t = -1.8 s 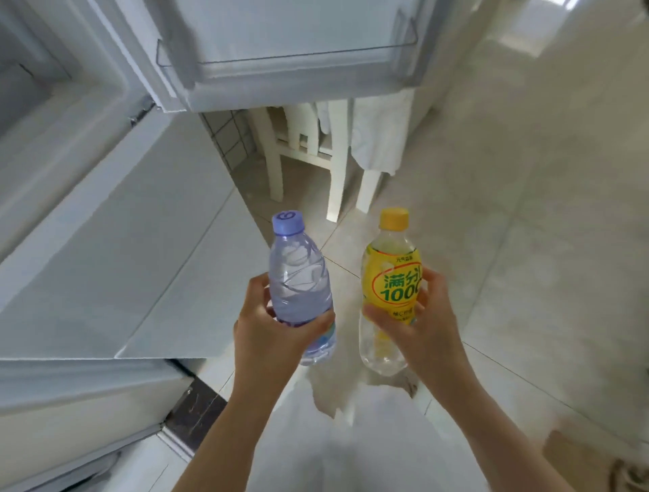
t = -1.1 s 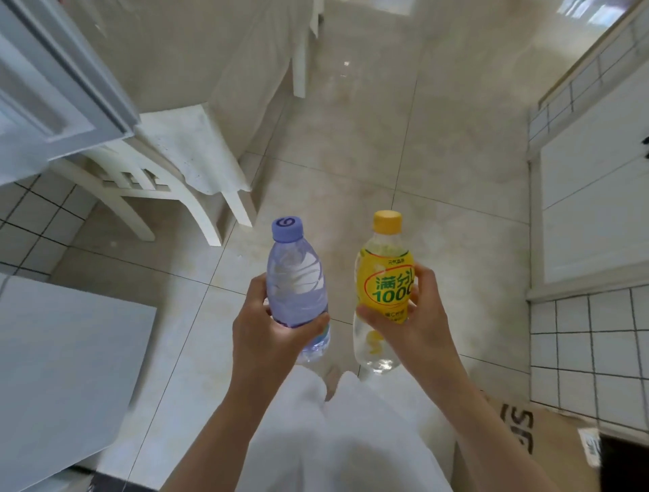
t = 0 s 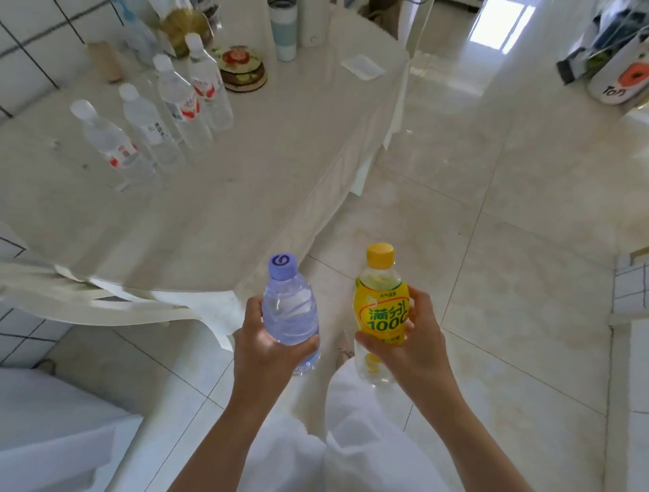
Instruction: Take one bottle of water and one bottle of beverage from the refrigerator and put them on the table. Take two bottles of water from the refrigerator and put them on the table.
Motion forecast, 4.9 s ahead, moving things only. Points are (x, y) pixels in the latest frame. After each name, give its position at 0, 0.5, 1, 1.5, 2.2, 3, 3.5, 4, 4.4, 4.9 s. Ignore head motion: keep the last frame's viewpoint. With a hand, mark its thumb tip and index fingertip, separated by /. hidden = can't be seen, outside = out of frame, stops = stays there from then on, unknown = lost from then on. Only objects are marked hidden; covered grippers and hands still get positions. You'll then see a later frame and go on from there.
blue-capped Ganten water bottle: (291, 312) (282, 189) (233, 128) (219, 123) (218, 127) (216, 123) (219, 121) (219, 121) (219, 121) hidden
yellow-labeled beverage bottle: (380, 312) (346, 149) (275, 89) (243, 69) (235, 86) (237, 94) (240, 94) (240, 94) (240, 94) hidden
left hand: (320, 336)/(284, 304) (309, 197)/(277, 192) (255, 124)/(231, 136) (239, 122)/(214, 123) (234, 118)/(212, 130) (235, 125)/(206, 113) (231, 129)/(204, 127) (297, 174)/(291, 167) (381, 250)/(375, 242) (519, 412)/(517, 418)
right hand: (355, 341)/(390, 292) (334, 180)/(347, 147) (272, 119)/(278, 90) (243, 100)/(243, 69) (238, 110)/(232, 87) (239, 119)/(234, 96) (255, 124)/(253, 109) (312, 139)/(302, 137) (357, 196)/(347, 195) (463, 357)/(446, 367)

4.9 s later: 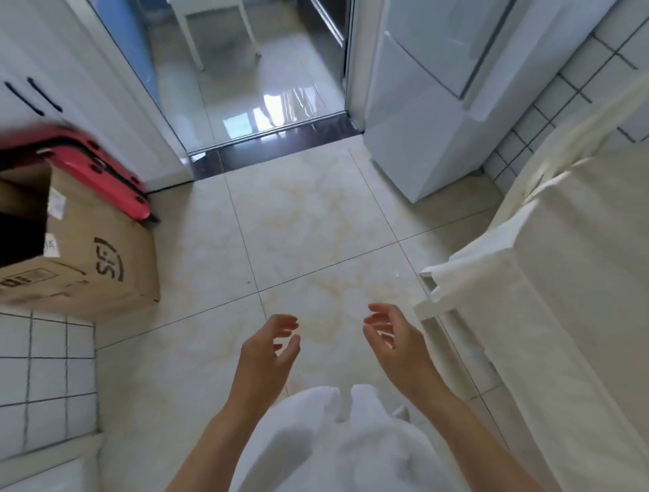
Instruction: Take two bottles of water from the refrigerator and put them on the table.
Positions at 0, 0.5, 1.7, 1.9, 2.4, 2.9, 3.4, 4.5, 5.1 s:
left hand: (296, 337)/(300, 325) (228, 239)/(230, 228) outside outside outside outside outside outside outside
right hand: (365, 326)/(367, 308) (277, 233)/(282, 218) outside outside outside outside outside outside outside

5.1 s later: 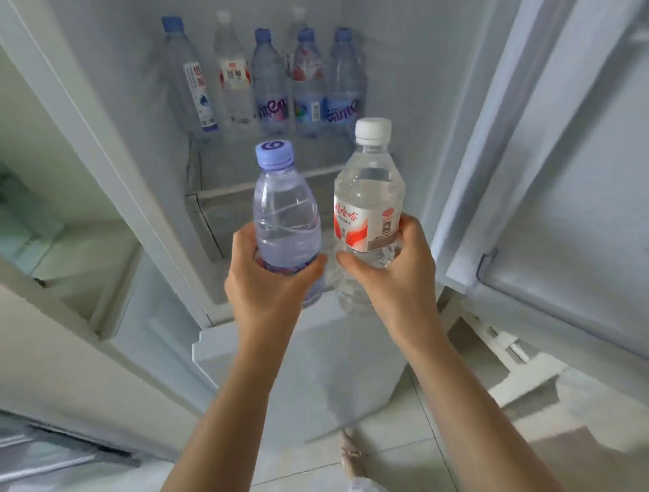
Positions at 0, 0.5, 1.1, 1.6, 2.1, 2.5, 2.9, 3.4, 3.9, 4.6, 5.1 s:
blue-capped Ganten water bottle: (288, 223) (432, 435) outside outside outside outside outside outside outside outside outside
white-capped water bottle with red and white label: (367, 215) outside outside outside outside outside outside outside outside outside outside
left hand: (326, 258)/(275, 228) outside/(450, 473) outside outside outside outside outside outside outside outside outside
right hand: (336, 251)/(376, 218) outside outside outside outside outside outside outside outside outside outside

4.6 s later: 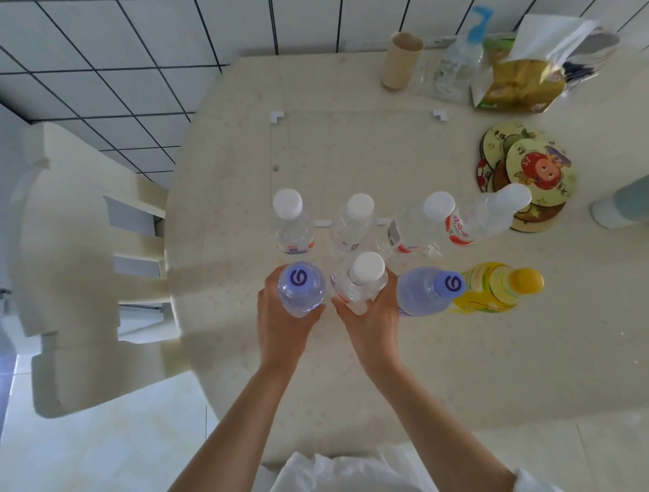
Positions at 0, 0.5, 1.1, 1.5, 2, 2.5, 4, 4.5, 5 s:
white-capped water bottle with red and white label: (359, 281) (357, 266) stops
left hand: (326, 294)/(303, 275) (311, 310)/(279, 282) outside outside outside outside unknown
right hand: (329, 295)/(368, 267) (348, 311)/(377, 278) (399, 480)/(399, 445) outside outside outside unknown

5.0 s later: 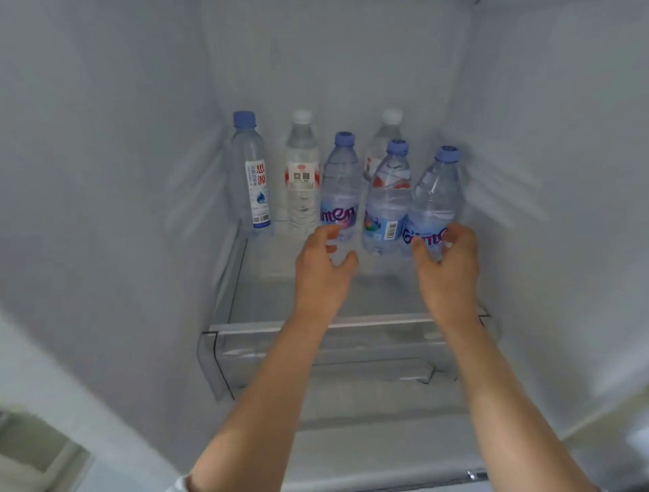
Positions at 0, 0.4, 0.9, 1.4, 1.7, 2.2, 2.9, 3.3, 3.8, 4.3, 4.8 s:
blue-capped Ganten water bottle: (387, 199) (387, 199) (389, 191) (384, 213) (367, 239) outside hidden hidden hidden hidden hidden
blue-capped Ganten water bottle: (433, 205) (433, 205) (434, 202) (445, 218) (458, 254) outside hidden hidden hidden hidden hidden
left hand: (354, 253)/(340, 227) (394, 228)/(370, 198) (406, 227)/(378, 199) (408, 250)/(368, 215) (400, 294)/(346, 244) outside unknown
right hand: (414, 238)/(435, 227) (421, 224)/(456, 209) (413, 217)/(443, 203) (417, 234)/(456, 211) (410, 274)/(475, 245) outside unknown

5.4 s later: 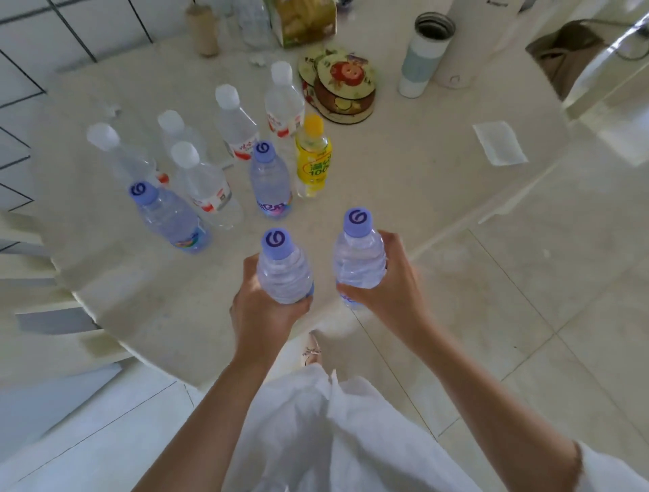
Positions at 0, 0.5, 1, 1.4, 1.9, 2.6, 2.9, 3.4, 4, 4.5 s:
blue-capped Ganten water bottle: (284, 270) (290, 220) (294, 229) (296, 227) (294, 217) (294, 217) (294, 217) (294, 217) hidden hidden
blue-capped Ganten water bottle: (359, 257) (341, 184) (337, 194) (335, 195) (335, 193) (335, 193) (335, 193) hidden hidden hidden
left hand: (312, 296)/(276, 265) (316, 219)/(279, 204) (318, 221)/(286, 213) (318, 226)/(287, 206) (308, 236)/(277, 217) (368, 364)/(366, 350) outside outside outside outside
right hand: (342, 286)/(366, 247) (331, 208)/(347, 184) (327, 216)/(336, 184) (329, 220)/(336, 183) (341, 214)/(347, 182) (410, 292)/(400, 281) (431, 416)/(411, 403) outside outside outside

